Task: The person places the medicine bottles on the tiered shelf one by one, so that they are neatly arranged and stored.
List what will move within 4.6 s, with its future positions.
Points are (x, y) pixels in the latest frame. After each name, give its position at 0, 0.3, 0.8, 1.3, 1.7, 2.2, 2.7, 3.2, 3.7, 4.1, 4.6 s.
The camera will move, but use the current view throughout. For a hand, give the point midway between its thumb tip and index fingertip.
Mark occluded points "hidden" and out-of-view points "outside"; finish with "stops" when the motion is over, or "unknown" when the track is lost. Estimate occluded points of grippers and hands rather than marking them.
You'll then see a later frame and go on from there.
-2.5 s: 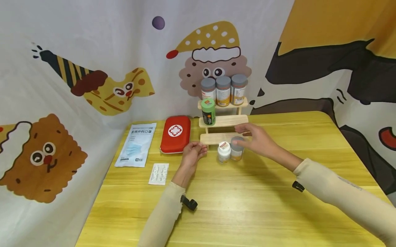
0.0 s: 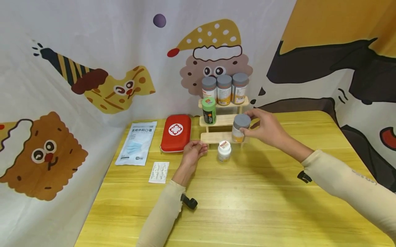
gray-capped bottle with orange label: (240, 128) (235, 120) (229, 112) (226, 110) stops
right hand: (244, 124) (239, 115) (231, 106) (229, 103) (228, 103) (228, 104) (233, 110) (234, 126) (230, 141) (227, 146) (226, 147)

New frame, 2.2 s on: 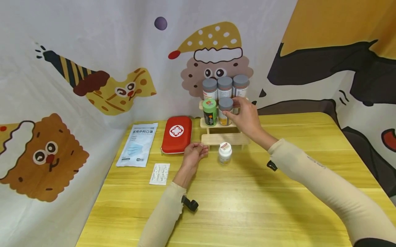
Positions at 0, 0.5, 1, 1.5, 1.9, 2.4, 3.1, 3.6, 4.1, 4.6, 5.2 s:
small white medicine bottle: (225, 152) (225, 152) (225, 152) (225, 152) (225, 153) (224, 153) (231, 145) (238, 131) (243, 118) (242, 112) (241, 110)
right hand: (229, 106) (234, 111) (235, 127) (231, 142) (228, 148) (227, 148) (235, 141) (242, 126) (247, 113) (247, 108) (244, 103)

